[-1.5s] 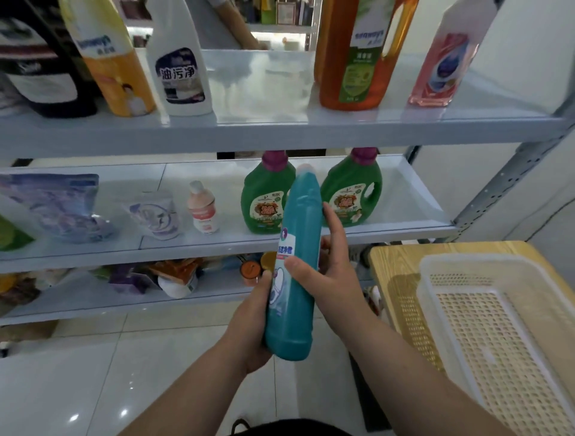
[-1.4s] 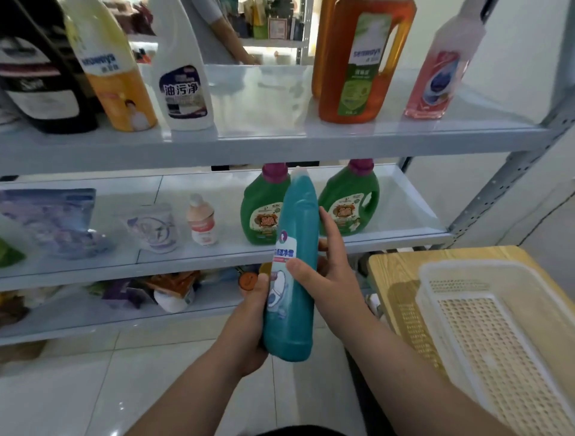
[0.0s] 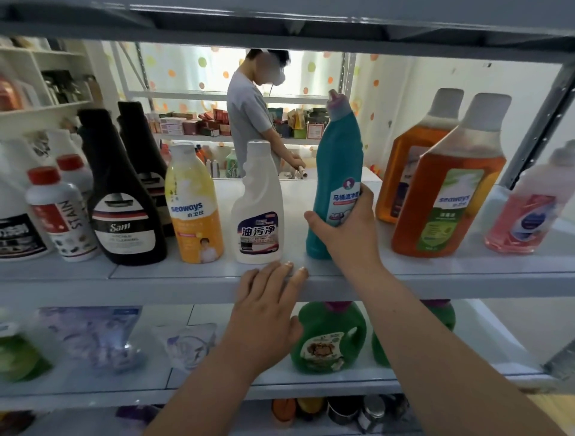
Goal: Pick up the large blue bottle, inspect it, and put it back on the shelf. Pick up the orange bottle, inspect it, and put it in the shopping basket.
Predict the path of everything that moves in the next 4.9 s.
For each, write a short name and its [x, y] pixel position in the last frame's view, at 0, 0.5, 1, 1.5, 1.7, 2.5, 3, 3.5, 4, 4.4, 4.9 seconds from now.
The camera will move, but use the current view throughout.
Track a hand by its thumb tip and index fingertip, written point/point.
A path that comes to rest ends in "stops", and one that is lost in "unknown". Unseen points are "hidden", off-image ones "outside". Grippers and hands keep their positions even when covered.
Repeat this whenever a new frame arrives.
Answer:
teal toilet cleaner bottle: [338, 180] [337, 179] [330, 239] stops
orange disinfectant bottle with green label: [451, 191] [451, 191] [451, 191] [444, 191] [445, 191] [479, 363] outside outside outside outside outside
white cap of the green-label bottle: [486, 111] [486, 111] [486, 111] [481, 112] [482, 114] [528, 252] outside outside outside outside outside
left hand: [292, 324]/[296, 277] [293, 329]/[293, 277] [348, 323]/[342, 283] [443, 236]/[401, 202] [443, 236]/[404, 204] [501, 405]/[425, 332] outside outside outside outside outside
right hand: [306, 212]/[345, 185] [304, 233]/[355, 194] [402, 302]/[399, 272] [450, 293]/[455, 268] [449, 293]/[455, 267] [496, 400]/[494, 351] outside outside outside outside outside

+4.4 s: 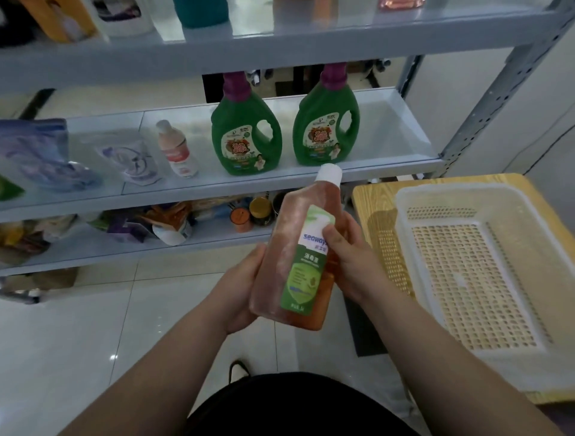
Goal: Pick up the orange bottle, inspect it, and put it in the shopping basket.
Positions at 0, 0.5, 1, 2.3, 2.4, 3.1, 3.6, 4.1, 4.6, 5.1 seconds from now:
orange disinfectant bottle with green label: [301, 256] [222, 265] [151, 269] [165, 261] [164, 264] [132, 270] [150, 276] [158, 285] [170, 286] [163, 285]
white cap of the green-label bottle: [329, 175] [225, 210] [104, 231] [89, 229] [126, 229] [116, 219] [81, 257] [116, 270] [109, 277] [101, 273]
left hand: [263, 242]/[292, 251] [249, 289]/[232, 252] [183, 299]/[178, 249] [181, 294]/[172, 253] [179, 296]/[173, 255] [155, 306]/[145, 258] [166, 309]/[163, 262] [170, 317]/[171, 269] [182, 316]/[179, 270] [177, 315]/[172, 269]
right hand: [317, 228]/[326, 210] [250, 211]/[268, 210] [187, 242]/[185, 225] [180, 251]/[169, 221] [182, 244]/[199, 215] [194, 238]/[176, 200] [187, 269]/[168, 238] [184, 260]/[201, 238] [184, 279]/[190, 224] [179, 277]/[183, 223]

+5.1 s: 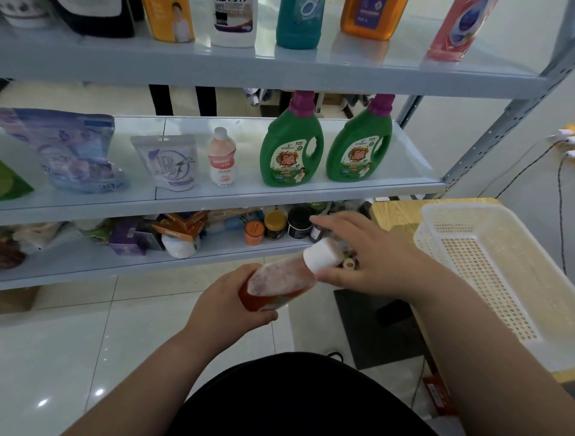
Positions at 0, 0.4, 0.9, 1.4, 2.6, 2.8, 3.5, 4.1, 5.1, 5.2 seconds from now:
orange disinfectant bottle with green label: [279, 282] [275, 285] [280, 283] [345, 263] [537, 256] [540, 282] [502, 311] [523, 307] [516, 309] [516, 309]
white cap of the green-label bottle: [323, 255] [316, 262] [325, 258] [366, 237] [570, 241] outside [541, 316] [550, 310] [543, 314] [543, 314]
left hand: [278, 316]/[267, 270] [272, 319]/[262, 270] [279, 317]/[267, 270] [340, 301]/[330, 254] [529, 235]/[525, 232] [529, 266]/[527, 267] [490, 299]/[491, 304] [487, 305]/[503, 301] [370, 143]/[371, 131] [371, 115]/[374, 103]
right hand: [321, 270]/[306, 222] [318, 252]/[309, 229] [312, 262]/[302, 234] [358, 226]/[364, 228] [529, 267]/[562, 273] [532, 290]/[571, 293] [501, 318]/[530, 332] [485, 316]/[493, 318] [388, 157]/[384, 152] [392, 126]/[390, 121]

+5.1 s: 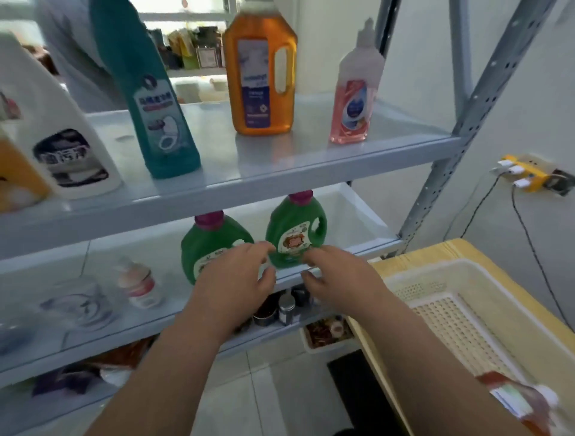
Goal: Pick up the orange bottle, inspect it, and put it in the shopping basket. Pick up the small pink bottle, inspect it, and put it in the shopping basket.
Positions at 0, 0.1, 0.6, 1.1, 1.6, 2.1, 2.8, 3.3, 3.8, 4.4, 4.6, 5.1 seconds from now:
orange disinfectant bottle with purple label: [261, 74] [261, 74] [260, 55] [265, 69] [256, 91] [285, 255] [361, 430] outside outside [253, 435] outside outside
left hand: [272, 264]/[275, 244] [261, 238]/[265, 219] [274, 107]/[233, 69] [274, 95]/[243, 81] [269, 106]/[233, 92] [289, 254]/[255, 241] [340, 378]/[364, 395] outside [284, 420]/outside outside/[241, 396] outside/[240, 409] outside
right hand: [302, 269]/[300, 259] [294, 238]/[293, 229] [277, 144]/[282, 146] [279, 144]/[283, 146] [298, 128]/[303, 126] [304, 287]/[310, 256] [352, 374]/[324, 390] outside/[375, 392] [337, 400]/[282, 392] [259, 410]/[289, 365] [274, 372]/[285, 360] [249, 416]/[265, 396]

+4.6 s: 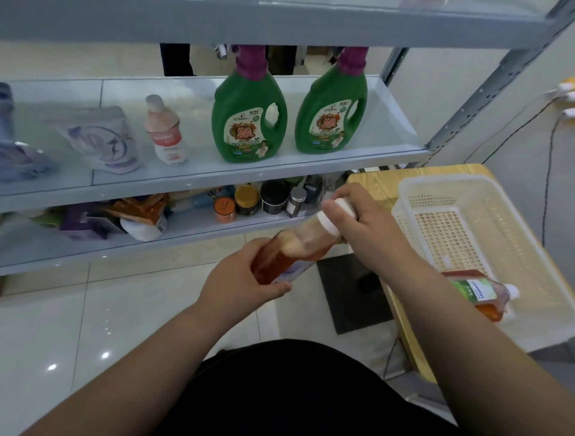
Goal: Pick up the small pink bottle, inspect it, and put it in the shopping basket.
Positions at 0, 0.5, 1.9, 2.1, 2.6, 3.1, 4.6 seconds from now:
orange disinfectant bottle with purple label: [295, 249] [269, 278] outside outside outside outside outside
small pink bottle: outside outside outside outside outside outside [323, 163]
white nozzle cap of the pink bottle: outside outside outside outside outside outside [350, 78]
left hand: [294, 286]/[278, 240] [263, 306]/[263, 256] outside outside outside [386, 1]/outside [321, 167]/[322, 147]
right hand: [326, 202]/[328, 204] [301, 230]/[310, 225] outside outside outside [414, 6]/[406, 14] [348, 176]/[343, 153]

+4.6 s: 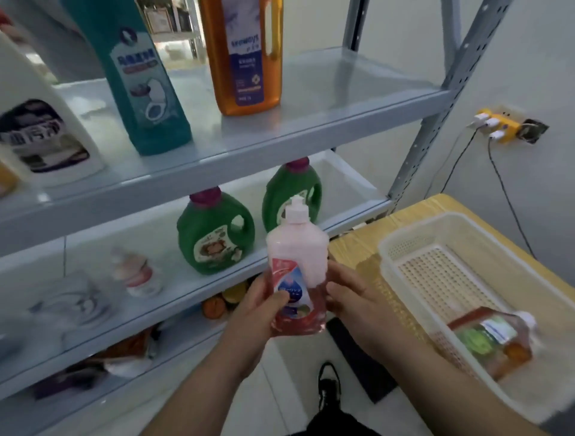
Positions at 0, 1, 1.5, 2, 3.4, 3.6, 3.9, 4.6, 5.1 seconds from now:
small pink bottle: [297, 274] [336, 356] [393, 327] [385, 323] [293, 356] [299, 354] [305, 349] [299, 334] [300, 337]
white nozzle cap of the pink bottle: [296, 210] [336, 288] [414, 273] [406, 285] [319, 352] [329, 347] [337, 339] [351, 306] [334, 330]
left hand: [296, 290]/[291, 266] [309, 342]/[319, 349] [363, 319]/[397, 341] [389, 354]/[364, 326] [299, 384]/[292, 344] [304, 381]/[300, 347] [309, 375]/[304, 336] [307, 362]/[293, 316] [300, 364]/[297, 322]
right hand: [326, 287]/[313, 263] [344, 320]/[340, 308] [410, 283]/[370, 290] [387, 332]/[401, 289] [318, 359]/[298, 327] [324, 346]/[314, 325] [327, 341]/[327, 321] [346, 315]/[337, 289] [339, 332]/[319, 311]

